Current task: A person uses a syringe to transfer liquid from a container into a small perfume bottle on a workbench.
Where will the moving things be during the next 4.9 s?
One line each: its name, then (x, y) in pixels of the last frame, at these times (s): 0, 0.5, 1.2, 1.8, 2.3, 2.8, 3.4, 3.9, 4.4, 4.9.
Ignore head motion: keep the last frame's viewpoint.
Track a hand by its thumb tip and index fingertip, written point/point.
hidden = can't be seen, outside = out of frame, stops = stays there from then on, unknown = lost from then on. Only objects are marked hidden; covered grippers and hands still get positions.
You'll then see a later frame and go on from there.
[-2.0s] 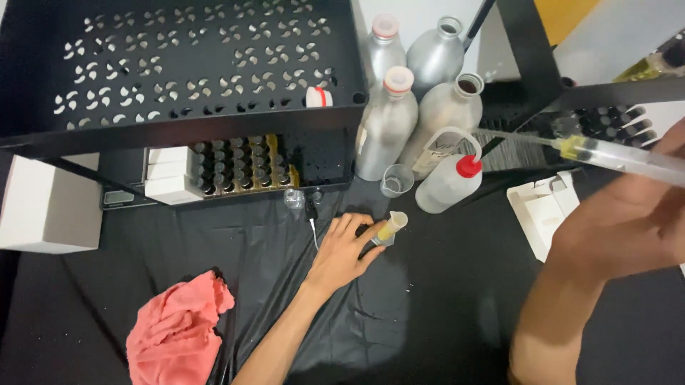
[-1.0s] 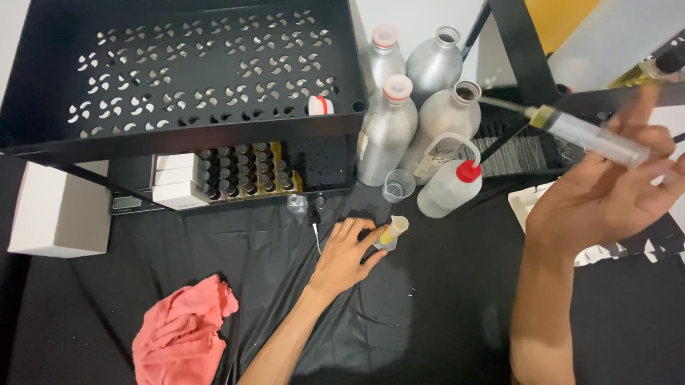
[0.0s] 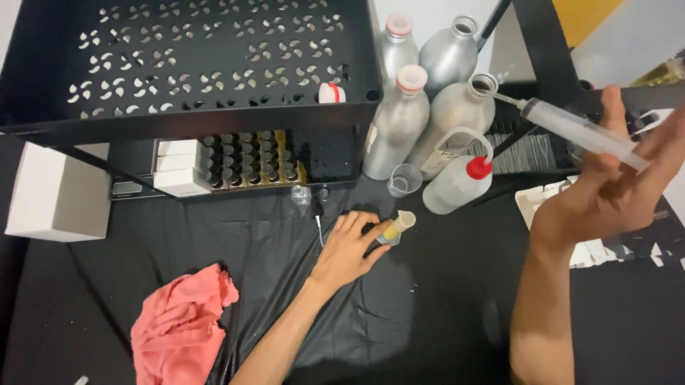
plastic syringe with tube: (576, 128) (595, 217) (465, 234) stops
plastic graduated cylinder: (396, 227) (396, 227) (396, 229) (397, 227) (469, 232) (466, 234) (439, 235) (448, 237) (448, 239) (434, 245)
small clear beaker: (405, 180) (405, 180) (405, 180) (405, 180) (405, 180) (384, 247) (390, 252) (393, 258) stops
left hand: (388, 246)/(391, 223) (387, 246)/(392, 222) (389, 245)/(388, 229) (390, 253)/(387, 214) (401, 223)/(405, 180) (384, 263)/(381, 259) (387, 275)/(389, 239) (386, 278)/(388, 245) stops
right hand: (608, 163)/(683, 121) (606, 210)/(611, 200) (465, 218)/(481, 220) (403, 240)/(394, 207) (470, 239)/(460, 224) (459, 244)/(461, 222) (427, 249)/(423, 230) (433, 247)/(420, 234) (434, 249)/(422, 233) (431, 257)/(418, 237)

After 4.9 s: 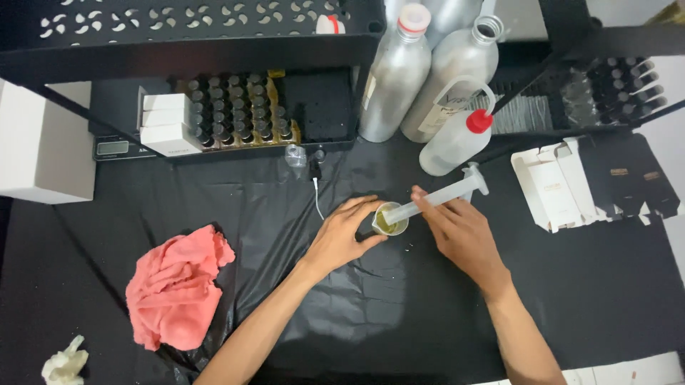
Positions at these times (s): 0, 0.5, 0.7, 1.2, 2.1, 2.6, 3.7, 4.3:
plastic graduated cylinder: (433, 199) (428, 187) (406, 163) (400, 141) (395, 147) (392, 150) stops
squeeze wash bottle with red cap: (455, 143) (455, 143) (455, 143) (455, 143) (454, 142) (434, 150) stops
left hand: (385, 237)/(385, 204) (386, 254)/(396, 211) (366, 234)/(379, 200) (379, 188)/(388, 172) (379, 189)/(390, 171) (384, 193)/(392, 169) stops
right hand: (430, 212)/(418, 190) (432, 197)/(423, 184) (414, 165)/(399, 159) (405, 148)/(404, 118) (447, 148)/(466, 113) (431, 162)/(443, 122) (423, 163)/(445, 123) (420, 159)/(441, 121)

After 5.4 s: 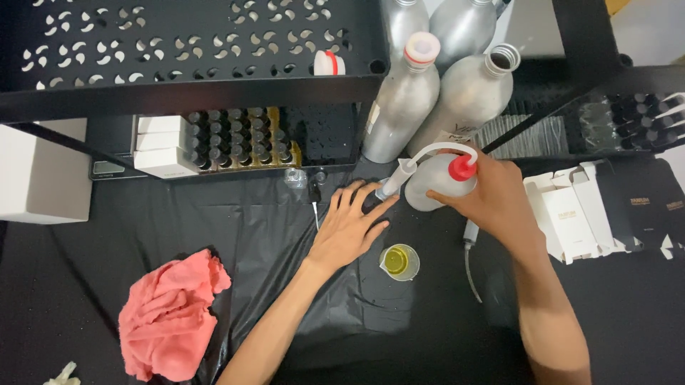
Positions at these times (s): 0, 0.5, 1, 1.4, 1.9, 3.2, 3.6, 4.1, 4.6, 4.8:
plastic graduated cylinder: (396, 179) (397, 178) (397, 179) (396, 179) (397, 178) (398, 179) (398, 178) (402, 178) (468, 206) (492, 227)
squeeze wash bottle with red cap: (440, 181) (441, 181) (441, 181) (440, 181) (441, 181) (470, 170) stops
left hand: (387, 222)/(396, 201) (387, 222)/(396, 200) (388, 222)/(395, 201) (388, 222)/(395, 202) (388, 222)/(397, 199) (388, 223)/(398, 201) (386, 221)/(397, 199) (384, 217)/(391, 198) (387, 226)/(396, 199) (400, 244)/(408, 207)
right hand: (428, 189)/(448, 158) (428, 188)/(445, 152) (429, 188)/(444, 150) (429, 188)/(442, 151) (428, 189)/(442, 150) (467, 195)/(493, 141) (454, 227)/(455, 187) (400, 188)/(390, 186) (460, 221)/(453, 194) (482, 233)/(483, 210)

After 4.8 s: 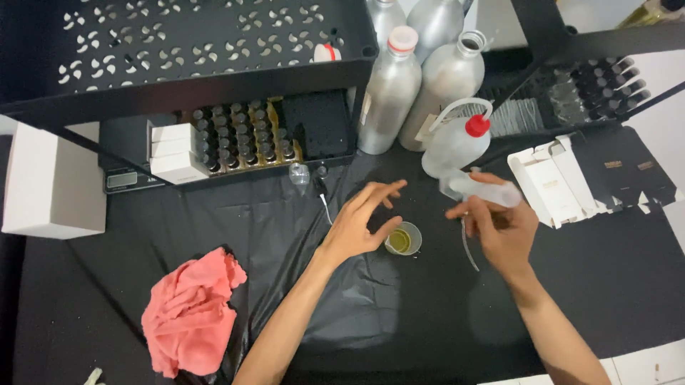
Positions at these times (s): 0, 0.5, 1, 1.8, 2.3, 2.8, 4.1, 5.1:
plastic graduated cylinder: (479, 189) (442, 202) (452, 196) (449, 196) (443, 201) (454, 200) (441, 210) (428, 226)
left hand: (401, 219)/(404, 182) (415, 268)/(422, 211) (419, 251)/(415, 208) (416, 259)/(417, 210) (415, 258)/(416, 205) (415, 256)/(416, 205) (414, 252)/(413, 206) (412, 246)/(413, 211)
right hand: (471, 197)/(470, 176) (442, 213)/(432, 188) (438, 212)/(429, 193) (434, 215)/(419, 201) (432, 215)/(425, 193) (436, 215)/(429, 198) (421, 231)/(402, 215) (405, 260)/(393, 232)

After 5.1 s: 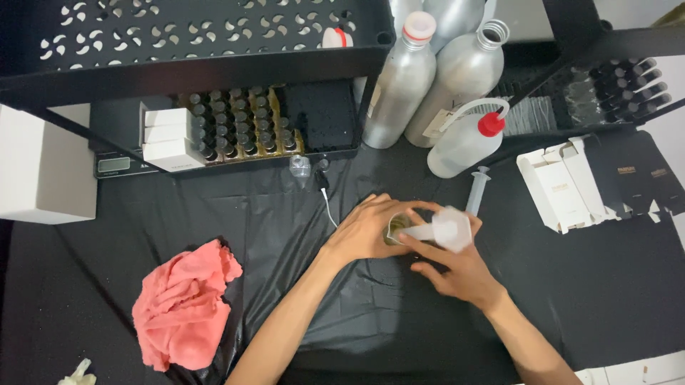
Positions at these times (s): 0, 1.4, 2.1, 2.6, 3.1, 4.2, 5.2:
plastic syringe with tube: (476, 194) (476, 194) (476, 194) hidden hidden (509, 204) (421, 216)
plastic graduated cylinder: (437, 230) (414, 142) stops
black spray pump with dip tube: (322, 182) (322, 182) (365, 186) (401, 181) (422, 182) hidden hidden
left hand: (418, 248)/(421, 211) (310, 175)/(283, 190) (358, 197)/(356, 198) (375, 190)/(373, 178) (313, 177)/(284, 165) (430, 274)/(440, 193) (417, 238)/(425, 226)
right hand: (410, 264)/(399, 234) (414, 157)/(438, 122) (418, 202)/(411, 164) (412, 189)/(409, 167) (427, 181)/(429, 169) (514, 202)/(511, 181) (429, 222)/(418, 205)

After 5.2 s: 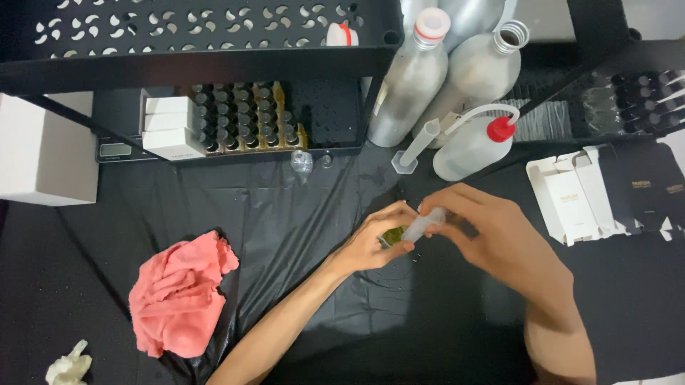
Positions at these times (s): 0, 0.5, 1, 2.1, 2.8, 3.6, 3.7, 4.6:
plastic syringe with tube: (422, 227) (421, 226) (419, 237) (430, 245) (434, 247) (442, 246) (442, 246) (419, 215)
left hand: (417, 245)/(426, 232) (419, 245)/(423, 232) (424, 259)/(427, 235) (424, 258)/(429, 245) (422, 258)/(426, 246) (421, 257)/(425, 243) (422, 257)/(425, 242) (419, 246)/(414, 229)
right hand: (430, 231)/(420, 213) (428, 230)/(417, 216) (431, 238)/(421, 229) (466, 258)/(457, 250) (497, 260)/(493, 258) (539, 270)/(530, 249) (539, 265)/(529, 247) (434, 190)/(422, 153)

